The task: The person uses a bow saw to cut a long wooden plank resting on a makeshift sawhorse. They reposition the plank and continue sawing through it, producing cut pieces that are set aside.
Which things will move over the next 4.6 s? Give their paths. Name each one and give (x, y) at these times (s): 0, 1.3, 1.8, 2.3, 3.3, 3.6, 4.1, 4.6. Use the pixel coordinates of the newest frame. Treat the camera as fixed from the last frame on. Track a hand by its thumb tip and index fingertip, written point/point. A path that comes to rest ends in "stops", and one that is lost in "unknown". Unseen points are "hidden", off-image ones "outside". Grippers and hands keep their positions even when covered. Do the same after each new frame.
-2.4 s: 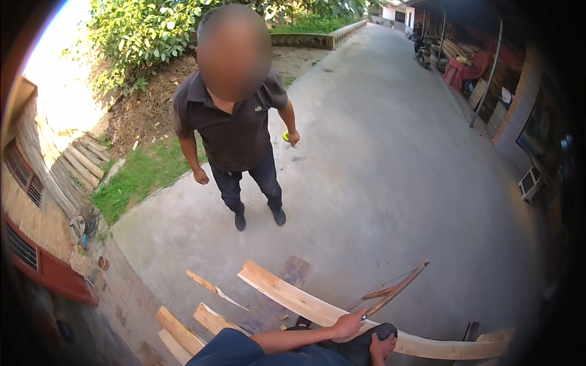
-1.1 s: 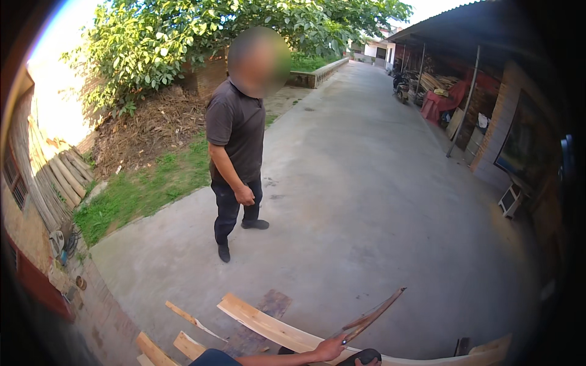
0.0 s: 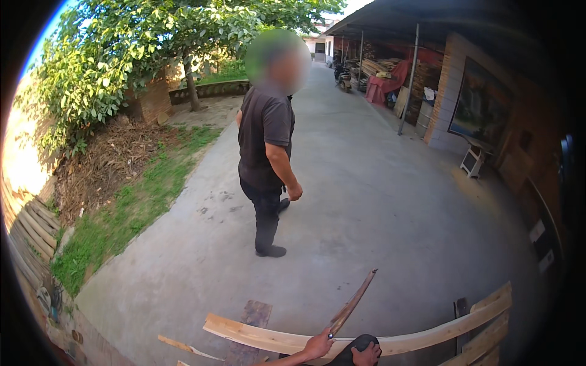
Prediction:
left hand: (335, 340)/(331, 330) (334, 346)/(333, 331) (329, 343)/(333, 340) (330, 335)/(333, 347) (343, 345)/(338, 352) (345, 347)/(338, 354) stops
right hand: (350, 349)/(374, 342) (344, 315)/(342, 321) (344, 328)/(344, 337) (346, 327)/(344, 337) (348, 333)/(349, 341) stops

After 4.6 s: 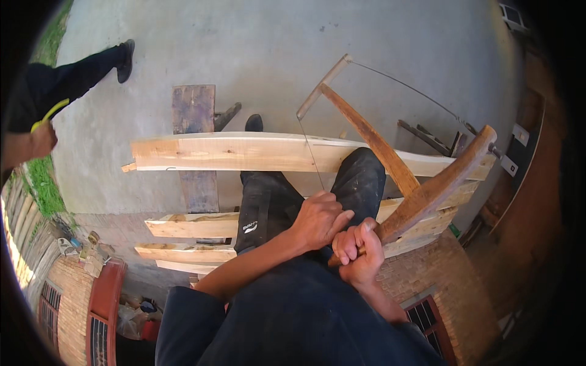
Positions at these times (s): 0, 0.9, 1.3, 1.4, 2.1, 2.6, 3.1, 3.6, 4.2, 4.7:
wooden bow saw: (380, 145) (379, 143) (362, 127) (377, 142) (343, 109) (372, 127) (350, 113) (374, 127) (350, 113) (342, 109)
left hand: (346, 211)/(335, 215) (349, 214)/(338, 217) (339, 195)/(330, 196) (348, 209)/(336, 212) (330, 175)/(325, 174) (338, 188)/(330, 196) (332, 179)/(326, 179) (342, 196)/(329, 203) (332, 178)/(326, 178) (331, 180)/(328, 176)
right hand: (366, 215)/(362, 235) (361, 214)/(363, 237) (348, 191)/(351, 212) (358, 213)/(359, 235) (332, 168)/(335, 186) (354, 187)/(350, 208) (337, 166)/(340, 184) (355, 198)/(355, 218) (337, 170)/(339, 186) (332, 163)/(335, 182)

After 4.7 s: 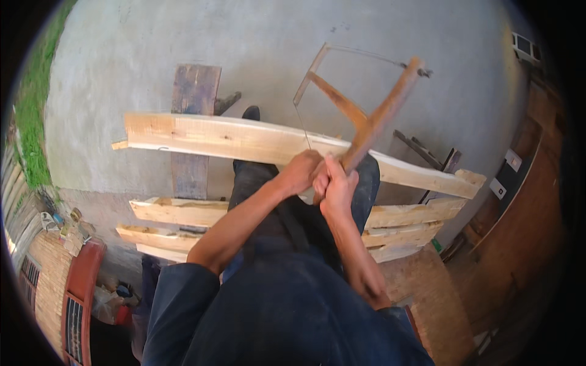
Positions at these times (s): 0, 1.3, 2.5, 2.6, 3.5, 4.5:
wooden bow saw: (348, 107) (352, 114) (350, 121) (355, 129) (362, 129) (372, 130)
left hand: (327, 177)/(324, 173) (330, 184)/(324, 181) (328, 193)/(330, 188) (330, 198)/(333, 193) (330, 196)/(332, 187) (338, 196)/(336, 192)
right hand: (332, 159)/(333, 179) (333, 172)/(335, 193) (329, 190)/(332, 212) (330, 195)/(334, 218) (339, 191)/(340, 210) (354, 191)/(348, 211)

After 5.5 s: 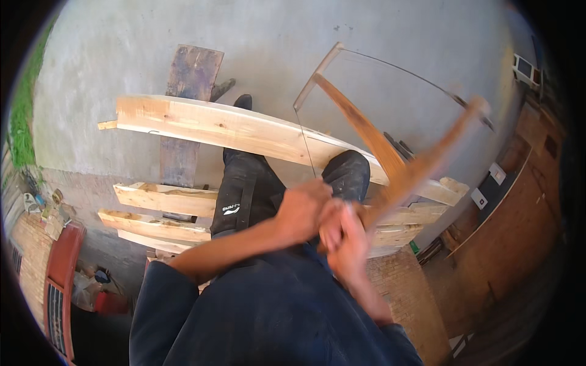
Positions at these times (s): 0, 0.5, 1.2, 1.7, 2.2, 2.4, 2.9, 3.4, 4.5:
wooden bow saw: (369, 131) (379, 148) (354, 118) (360, 118) (365, 138) (336, 97) (344, 98) (336, 93) (342, 111)
left hand: (334, 205)/(333, 198) (341, 216)/(328, 215) (330, 194)/(323, 191) (332, 189)/(325, 189) (335, 213)/(330, 208) (318, 172)/(320, 166) (319, 169)/(318, 162) (321, 169)/(320, 161) (321, 186)/(322, 178)
right hand: (347, 200)/(344, 225) (355, 217)/(347, 238) (334, 186)/(333, 210) (339, 182)/(337, 205) (338, 209)/(338, 231) (319, 155)/(320, 175) (328, 141)/(326, 162) (322, 148)/(323, 171) (321, 175)/(323, 195)

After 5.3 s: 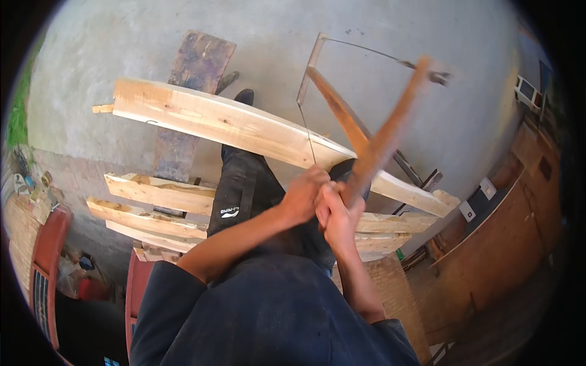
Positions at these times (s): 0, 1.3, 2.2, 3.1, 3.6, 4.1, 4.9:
wooden bow saw: (348, 117) (367, 128) (374, 112) (344, 55) (284, 32) (266, 22) (272, 11)
left hand: (331, 197)/(332, 190) (333, 196)/(338, 186) (270, 137)/(271, 122) (218, 93)/(210, 80) (223, 95)/(214, 83) (225, 94)/(218, 89) (232, 85)/(227, 86)
right hand: (327, 187)/(329, 206) (337, 190)/(336, 213) (360, 171)/(366, 188) (341, 100)/(345, 110) (304, 51)/(317, 56) (294, 33)/(310, 36) (299, 19)/(315, 21)

